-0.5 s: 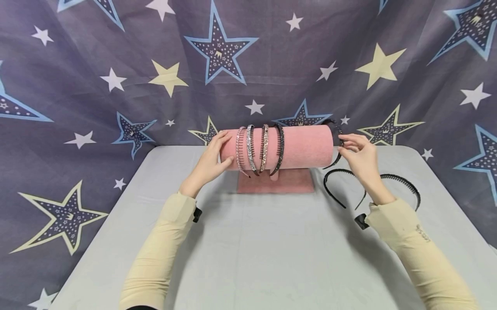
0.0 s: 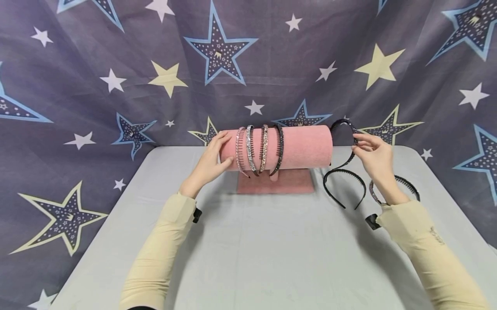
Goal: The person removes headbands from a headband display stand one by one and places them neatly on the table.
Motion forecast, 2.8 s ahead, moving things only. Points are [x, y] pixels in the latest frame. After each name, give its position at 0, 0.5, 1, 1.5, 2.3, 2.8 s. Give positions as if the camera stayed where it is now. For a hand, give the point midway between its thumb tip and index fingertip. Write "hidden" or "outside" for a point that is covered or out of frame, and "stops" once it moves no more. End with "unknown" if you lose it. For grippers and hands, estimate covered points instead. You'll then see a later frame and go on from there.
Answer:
black toothed headband: [343, 142] [352, 149] [361, 159] [370, 169] [386, 195] [399, 210]
right hand: [348, 140] [360, 144] [371, 150] [382, 156] [396, 178] [412, 192]

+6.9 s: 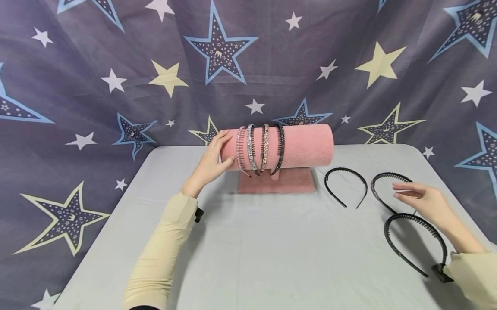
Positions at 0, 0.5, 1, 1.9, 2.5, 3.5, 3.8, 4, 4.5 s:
right hand: [386, 190] [358, 175] [325, 165] [292, 157] [280, 155] [273, 150] stops

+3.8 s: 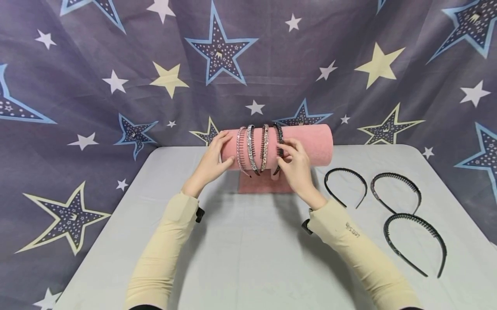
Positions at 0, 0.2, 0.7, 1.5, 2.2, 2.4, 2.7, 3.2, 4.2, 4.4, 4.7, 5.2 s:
black toothed headband: [280, 147] [280, 147] [283, 146] [297, 145] [312, 144] [315, 144] [320, 143] [327, 142] [336, 141] [338, 140] [339, 140] [342, 139]
right hand: [272, 150] [274, 150] [276, 149] [289, 148] [304, 148] [308, 148] [313, 148] [322, 147] [336, 145] [337, 143] [340, 142] [346, 141]

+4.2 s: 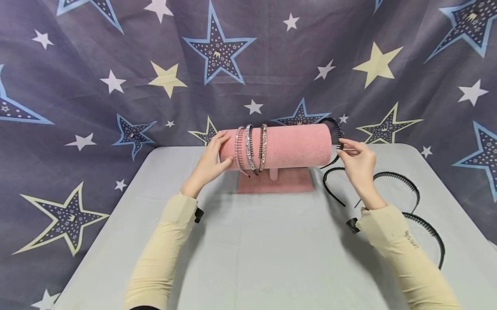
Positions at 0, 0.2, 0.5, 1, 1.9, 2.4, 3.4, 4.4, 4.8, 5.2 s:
black toothed headband: [335, 140] [336, 139] [337, 139] [341, 138] [351, 142] [356, 152] [355, 186] [353, 220] [353, 225] [354, 229]
right hand: [334, 144] [335, 142] [339, 141] [344, 140] [363, 143] [368, 150] [374, 178] [369, 207] [369, 212] [367, 218]

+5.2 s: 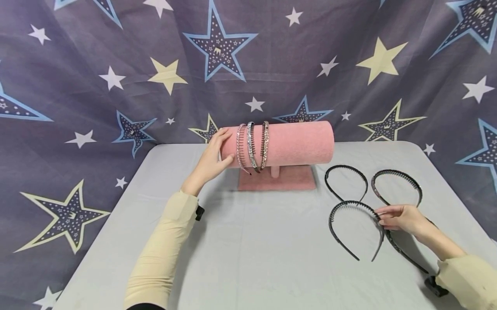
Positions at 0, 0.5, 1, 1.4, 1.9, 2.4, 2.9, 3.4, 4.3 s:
right hand: [369, 217] [370, 219] [370, 221] [369, 221] [366, 215] [356, 197] [344, 176] [336, 158] [322, 137]

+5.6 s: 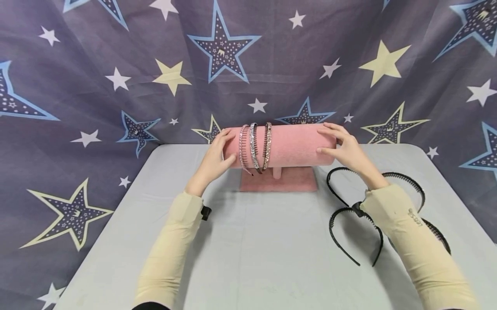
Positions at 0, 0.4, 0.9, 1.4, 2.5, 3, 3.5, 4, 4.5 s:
pink rhinestone headband: [243, 149] [243, 149] [243, 149] [243, 149] [243, 149] [241, 149] [234, 148] [223, 149] [216, 151]
left hand: [230, 144] [226, 143] [231, 147] [234, 150] [237, 150] [234, 148] [227, 147] [216, 147] [207, 151]

